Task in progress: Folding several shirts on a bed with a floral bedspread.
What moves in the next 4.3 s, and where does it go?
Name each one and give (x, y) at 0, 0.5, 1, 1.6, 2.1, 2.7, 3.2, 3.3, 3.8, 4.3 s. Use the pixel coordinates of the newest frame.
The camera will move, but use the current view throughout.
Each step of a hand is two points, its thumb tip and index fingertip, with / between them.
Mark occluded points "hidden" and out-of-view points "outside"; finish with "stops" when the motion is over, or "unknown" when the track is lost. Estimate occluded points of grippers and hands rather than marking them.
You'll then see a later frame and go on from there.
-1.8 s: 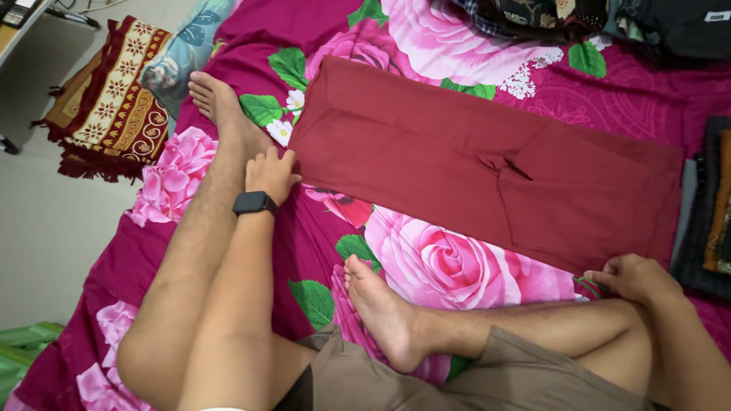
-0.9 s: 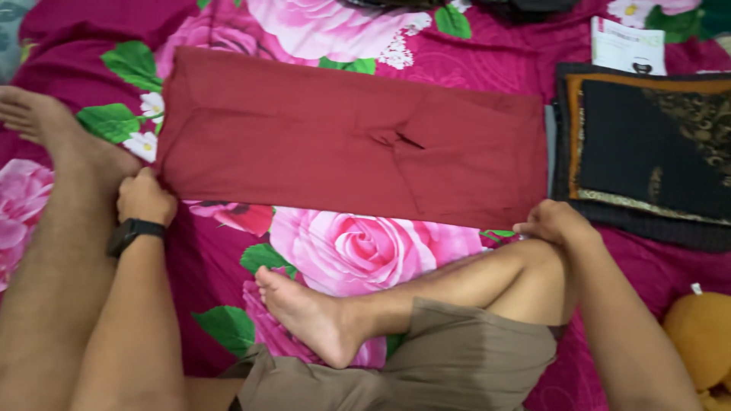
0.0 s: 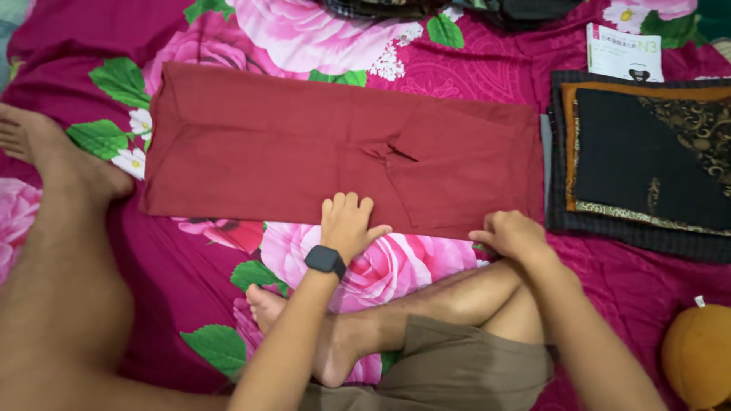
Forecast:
dark red shirt: (345, 152) (345, 158) (345, 155) (345, 155) (345, 155) (345, 155) (345, 155) (345, 155) (345, 155) (360, 160)
left hand: (388, 228)/(367, 211) (358, 227)/(344, 208) (226, 218)/(200, 193) (345, 134)/(333, 98) (244, 106)/(231, 76) (374, 131)/(372, 96) (346, 110)/(336, 79) (304, 108)/(293, 79) (180, 155)/(153, 137) (190, 156)/(156, 144)
right hand: (472, 237)/(491, 235) (520, 243)/(529, 233) (402, 209)/(413, 200) (372, 140)/(386, 112) (370, 141)/(385, 112) (393, 129)/(402, 104) (484, 126)/(492, 105) (494, 128)/(505, 108) (477, 171)/(502, 146) (441, 212)/(460, 179)

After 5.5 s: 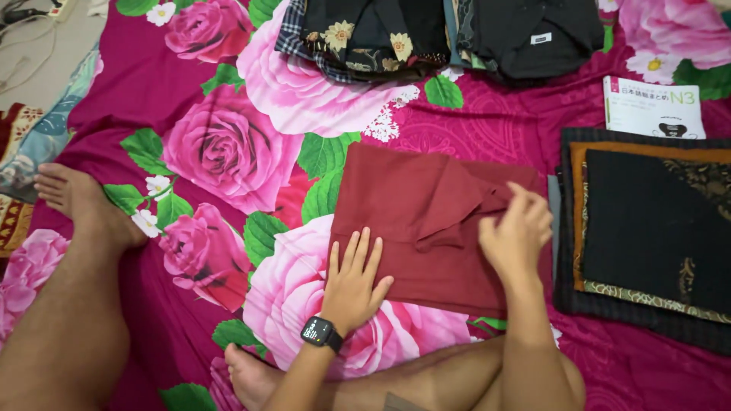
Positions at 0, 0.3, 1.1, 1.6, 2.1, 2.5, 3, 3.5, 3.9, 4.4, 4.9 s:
dark red shirt: (432, 228) (437, 229) (432, 236) (434, 232) (435, 234) (440, 236) (383, 253) stops
left hand: (390, 280)/(379, 239) (392, 280)/(380, 240) (388, 271)/(375, 235) (346, 183)/(334, 181) (352, 189)/(337, 201) (350, 271)/(346, 271) (293, 292)/(281, 289) (333, 298)/(327, 262) (319, 292)/(307, 259) (302, 319)/(273, 266) (268, 303)/(237, 268)
right hand: (491, 215)/(516, 185) (473, 212)/(489, 173) (498, 214)/(523, 210) (505, 207)/(529, 210) (520, 215)/(538, 225) (513, 248)/(542, 251) (465, 268)/(482, 254) (335, 297)/(349, 261) (352, 318)/(350, 279) (407, 337)/(414, 279) (452, 328)/(464, 288)

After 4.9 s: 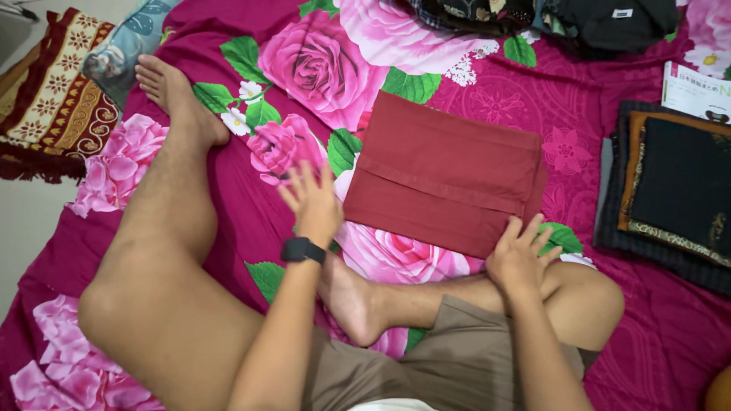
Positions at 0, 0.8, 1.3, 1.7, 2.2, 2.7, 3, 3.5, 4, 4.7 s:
dark red shirt: (445, 177) (442, 182) (445, 176) (442, 174) (447, 176) (435, 174) (420, 162) (404, 151) (394, 140) (393, 128)
left hand: (341, 204)/(321, 167) (412, 243)/(405, 230) (410, 236)/(406, 227) (399, 238)/(395, 227) (361, 228)/(355, 217) (319, 204)/(316, 195) (331, 189)/(324, 199) (325, 186)/(322, 195) (342, 144)/(330, 153) (345, 132)/(334, 146)
right hand: (497, 251)/(515, 217) (417, 245)/(432, 248) (420, 241)/(431, 242) (442, 247)/(450, 249) (478, 255)/(488, 266) (480, 226)/(496, 220) (346, 184)/(358, 184) (331, 162)/(348, 166) (347, 123)/(363, 129) (357, 90)/(371, 92)

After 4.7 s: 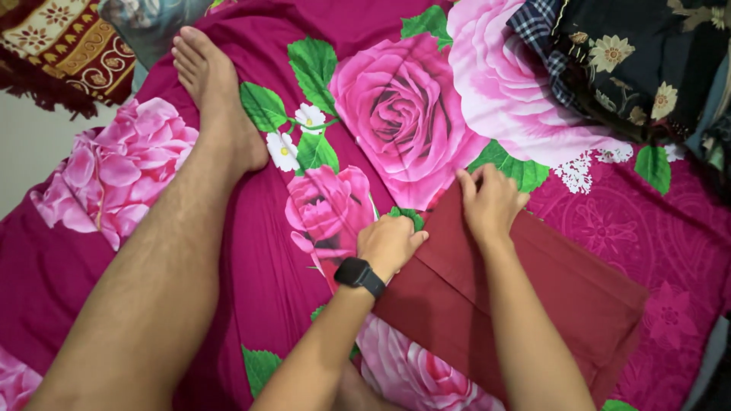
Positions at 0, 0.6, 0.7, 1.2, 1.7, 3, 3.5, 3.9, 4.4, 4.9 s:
dark red shirt: (508, 291) (548, 321) (548, 321) (548, 321) (549, 341) (659, 346) (606, 336) (578, 322) (570, 308) (561, 296)
left hand: (427, 234)/(405, 242) (502, 232)/(498, 190) (501, 234)/(497, 193) (500, 240)/(498, 197) (497, 240)/(496, 198) (459, 258)/(479, 265) (468, 318)/(467, 306) (486, 353)/(479, 340) (485, 350)/(480, 336) (413, 295)/(403, 288)
right hand: (458, 174)/(474, 182) (504, 190)/(549, 176) (527, 202)/(574, 191) (704, 325)/(725, 323) (595, 328)/(633, 329) outside/(663, 405) (582, 403)/(589, 379) (493, 361)/(511, 362) (511, 364)/(527, 369) (552, 389)/(565, 395)

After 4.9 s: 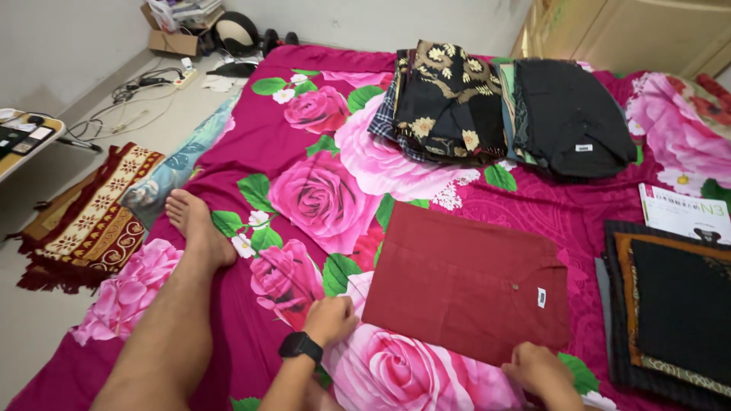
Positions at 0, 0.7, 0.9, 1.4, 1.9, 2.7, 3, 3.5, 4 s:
dark red shirt: (466, 283) (464, 290) (464, 290) (464, 290) (463, 282) outside outside stops
left hand: (357, 317)/(349, 315) (422, 257)/(419, 236) (434, 254)/(439, 224) (414, 237)/(400, 215) (397, 268)/(390, 250) (650, 301)/(624, 268) (616, 365)/(607, 337) (516, 324)/(520, 319) (492, 338)/(496, 309)
right hand: (504, 367)/(518, 369) (454, 262)/(462, 245) (453, 255)/(456, 230) (578, 283)/(598, 282) (524, 297)/(526, 285) outside (724, 318)/outside (676, 316)/(707, 291) (637, 298)/(671, 258)

